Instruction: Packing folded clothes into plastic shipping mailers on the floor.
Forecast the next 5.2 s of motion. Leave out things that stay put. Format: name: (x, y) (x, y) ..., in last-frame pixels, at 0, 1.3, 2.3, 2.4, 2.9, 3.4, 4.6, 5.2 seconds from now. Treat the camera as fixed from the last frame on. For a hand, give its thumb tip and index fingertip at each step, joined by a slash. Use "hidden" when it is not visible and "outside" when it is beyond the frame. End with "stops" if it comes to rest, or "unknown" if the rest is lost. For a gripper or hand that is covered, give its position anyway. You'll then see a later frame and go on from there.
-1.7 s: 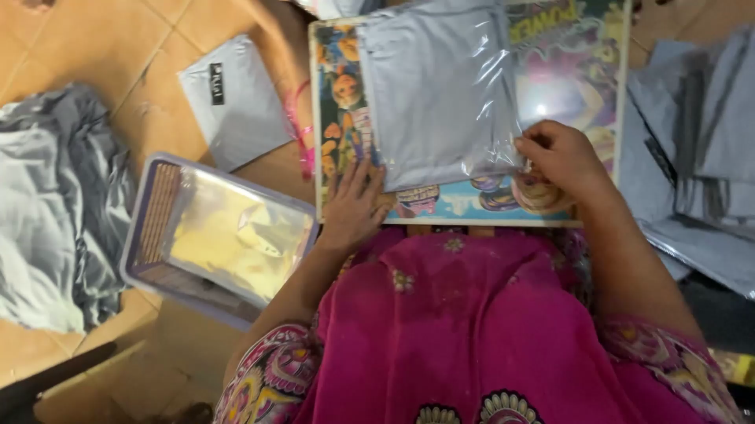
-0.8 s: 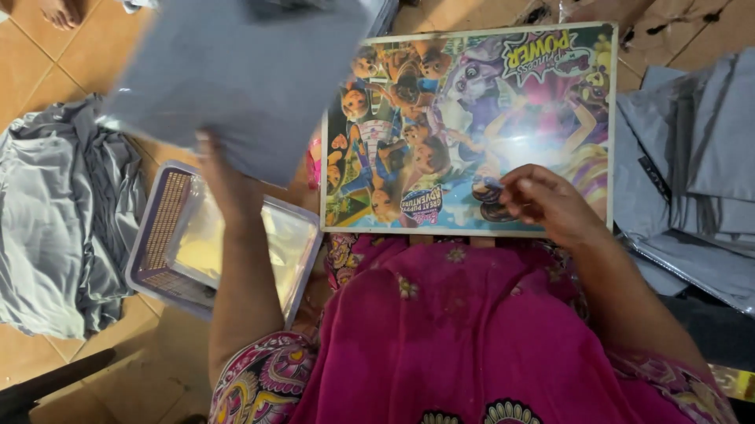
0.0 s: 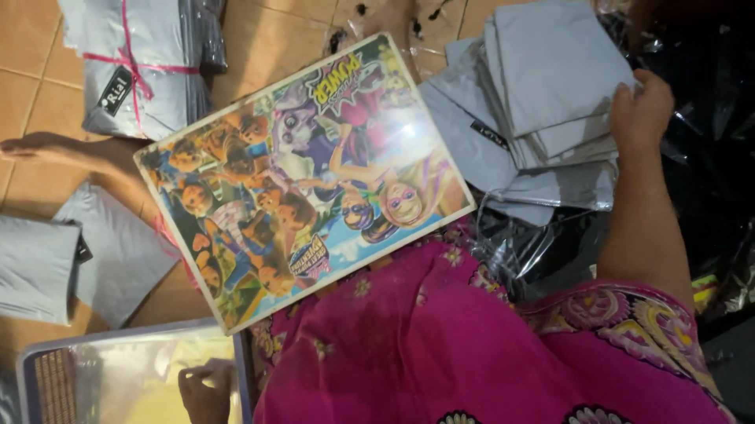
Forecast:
folded grey garment: (560, 65) (556, 57) (320, 197) (316, 199) (310, 211) (320, 206) (398, 245) (389, 212)
clear plastic bag: (153, 386) (195, 199) (156, 260) (156, 260) (156, 260) (156, 260) (214, 216) (201, 220)
left hand: (224, 365)/(209, 371) (295, 229)/(292, 213) (288, 226)/(287, 214) (296, 237)/(285, 218) (305, 242)/(265, 215) (350, 200)/(341, 170) (312, 209)/(306, 212) (305, 202)/(305, 205)
right hand: (629, 86)/(641, 72) (610, 97)/(611, 76) (406, 178)/(406, 158) (401, 180)/(397, 165) (389, 185)/(387, 167) (368, 196)/(361, 180) (448, 212)/(434, 212) (439, 186)/(429, 177)

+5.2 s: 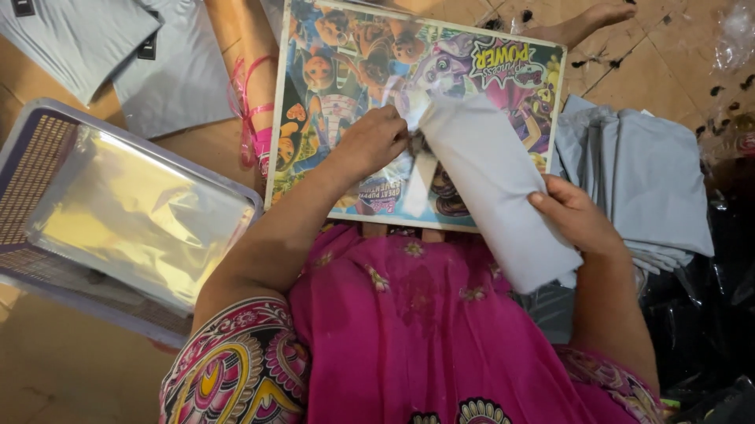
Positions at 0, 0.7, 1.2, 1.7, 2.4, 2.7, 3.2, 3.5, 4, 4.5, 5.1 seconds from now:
folded grey garment: (495, 191) (471, 193) (466, 164) (460, 139) (430, 141) (428, 148) (429, 145) (421, 147) (427, 148) (420, 159) (419, 156)
clear plastic bag: (395, 82) (424, 71) (439, 87) (442, 86) (451, 84) (451, 83) (461, 71) (462, 58) (501, 68) (485, 87) (480, 120)
left hand: (408, 139)/(401, 141) (420, 120)/(417, 115) (381, 125)/(368, 114) (381, 150)/(382, 153) (377, 149)/(373, 141) (379, 165)/(372, 143) (374, 164)/(374, 148) (375, 164)/(371, 152) (383, 165)/(374, 137) (368, 168)/(360, 153) (365, 211)/(361, 212)
right hand: (534, 197)/(524, 186) (494, 190)/(486, 182) (492, 178)/(488, 168) (486, 155)/(483, 144) (485, 161)/(486, 139) (493, 168)/(504, 147) (396, 134)/(398, 103) (366, 108)/(370, 65) (463, 170)/(467, 146) (472, 178)/(468, 177) (471, 219)/(467, 223)

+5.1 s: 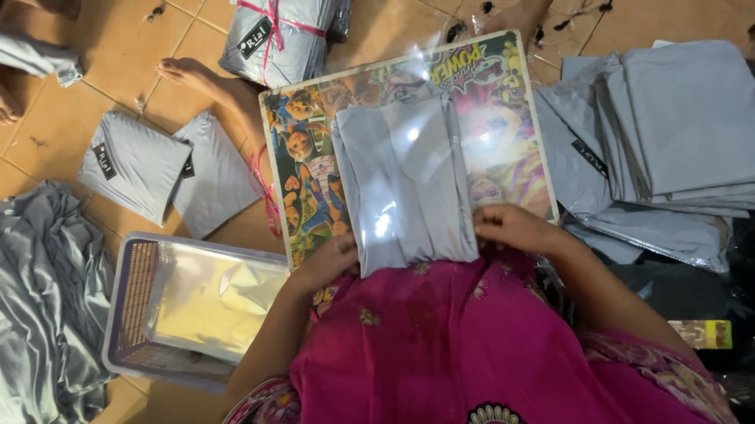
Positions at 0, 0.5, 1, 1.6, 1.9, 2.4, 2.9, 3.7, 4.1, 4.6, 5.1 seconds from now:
folded grey garment: (403, 183) (392, 123) (394, 122) (394, 113) (394, 112) (396, 112) (407, 131) (404, 136) (406, 143) (403, 146) (406, 140)
clear plastic bag: (399, 153) (393, 127) (394, 128) (399, 119) (399, 117) (400, 117) (409, 135) (404, 140) (406, 143) (403, 146) (406, 140)
left hand: (369, 247)/(369, 248) (360, 218)/(363, 219) (360, 223)/(370, 208) (377, 202)/(390, 186) (378, 203)/(391, 186) (383, 204)/(392, 186) (368, 238)/(372, 211) (358, 224)/(360, 219) (358, 224)/(361, 220) (364, 214)/(355, 203) (370, 239)/(361, 208)
right hand: (473, 225)/(473, 229) (473, 185)/(468, 190) (443, 204)/(437, 193) (407, 218)/(409, 213) (411, 226)/(409, 216) (456, 240)/(459, 226) (538, 266)/(530, 250) (473, 241)/(469, 203) (483, 204)/(481, 199) (475, 198)/(479, 186) (476, 188)/(482, 189)

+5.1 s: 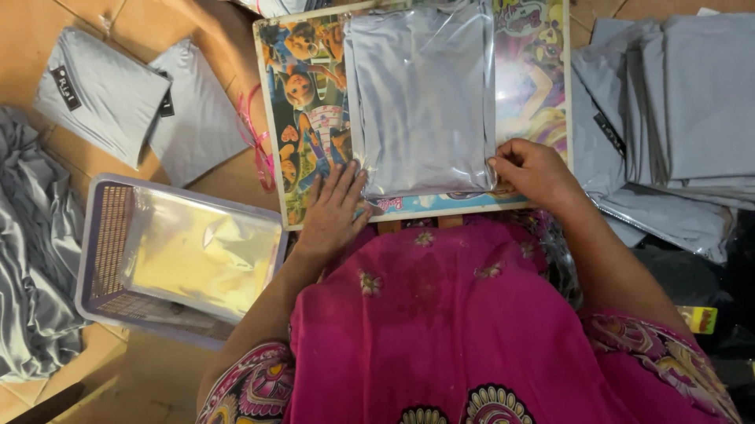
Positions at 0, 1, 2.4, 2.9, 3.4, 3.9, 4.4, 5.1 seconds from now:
folded grey garment: (420, 100) (175, 79) (167, 149) stops
clear plastic bag: (420, 100) (175, 79) (167, 149) stops
folded grey garment: (712, 97) (712, 97) (729, 98) (726, 100) (721, 98) outside (472, 120) (459, 132)
clear plastic bag: (201, 253) (201, 253) (191, 184) (391, 89) (399, 87) (402, 77) (377, 91) (377, 91)
left hand: (370, 206)/(365, 171) (150, 148)/(167, 150) (206, 216)/(206, 203) (406, 174)/(413, 173) (425, 170)/(430, 150) (423, 168)/(427, 143) (396, 149)/(401, 131) (465, 168)/(469, 125)
right hand: (491, 161)/(496, 162) (485, 175)/(470, 175) outside outside outside outside (541, 140)/(559, 121) (497, 139)/(495, 119)

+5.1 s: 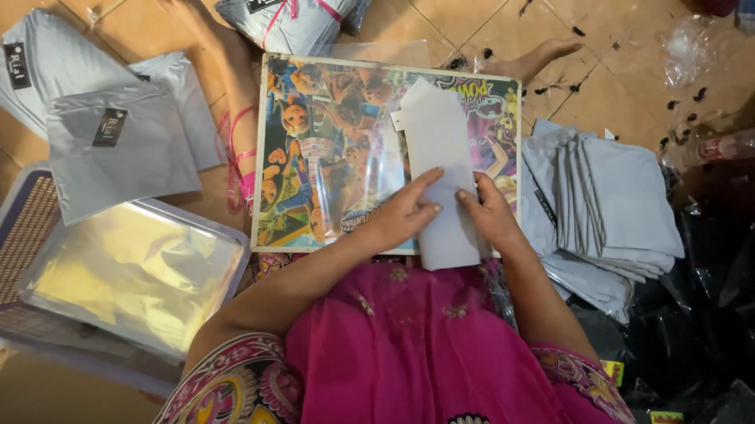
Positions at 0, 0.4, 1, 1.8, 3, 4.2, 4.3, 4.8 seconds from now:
folded grey garment: (440, 174) (471, 200) (469, 259) (449, 222) (433, 172) (403, 187) stops
clear plastic bag: (360, 135) (372, 137) (384, 131) (392, 113) (406, 123) stops
left hand: (435, 211)/(441, 174) (393, 210)/(400, 187) (393, 173)/(389, 172) (408, 171)/(401, 167) (374, 196)/(376, 191) (342, 213)/(341, 207) (344, 218)/(344, 214) (339, 212)/(342, 220)
right hand: (461, 192)/(460, 175) (500, 208)/(494, 195) (496, 253)/(484, 244) (466, 221)/(458, 208) (460, 187)/(458, 171) (455, 217)/(459, 221) (460, 216)/(462, 221) (461, 230)/(458, 231)

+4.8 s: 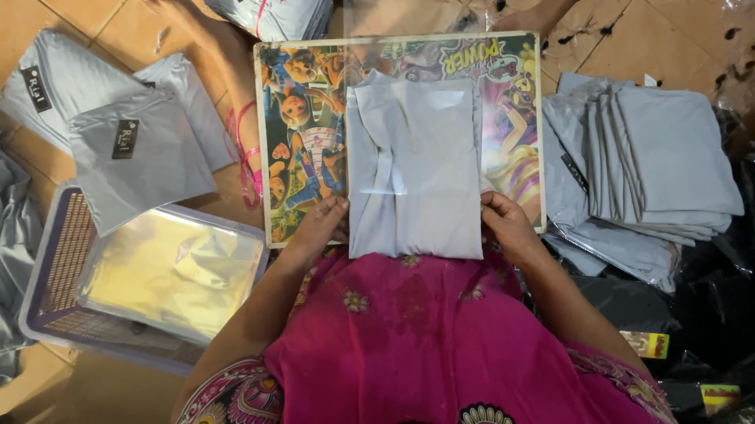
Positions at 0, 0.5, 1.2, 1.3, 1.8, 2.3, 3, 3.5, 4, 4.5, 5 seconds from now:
folded grey garment: (414, 167) (418, 106) (411, 108) (414, 101) (410, 97) (407, 94) (407, 88) (415, 102) (417, 117) (406, 134) (403, 132)
clear plastic bag: (413, 104) (418, 85) (412, 112) (416, 108) (414, 103) (412, 101) (411, 95) (416, 108) (416, 121) (406, 134) (403, 132)
left hand: (347, 202)/(352, 210) (342, 166)/(348, 170) (359, 201)/(370, 193) (366, 195)/(378, 185) (376, 187)/(391, 176) (378, 188)/(392, 178) (378, 185)/(390, 177) (374, 199)/(381, 183) (366, 213)/(365, 209) (354, 210)/(353, 205) (351, 198)/(352, 190)
right hand: (477, 208)/(473, 209) (488, 164)/(484, 157) (445, 195)/(437, 180) (452, 175)/(446, 160) (403, 213)/(404, 205) (403, 225)/(406, 214) (399, 215)/(400, 202) (528, 290)/(528, 276) (473, 252)/(473, 215) (480, 205)/(476, 203) (473, 196)/(484, 178)

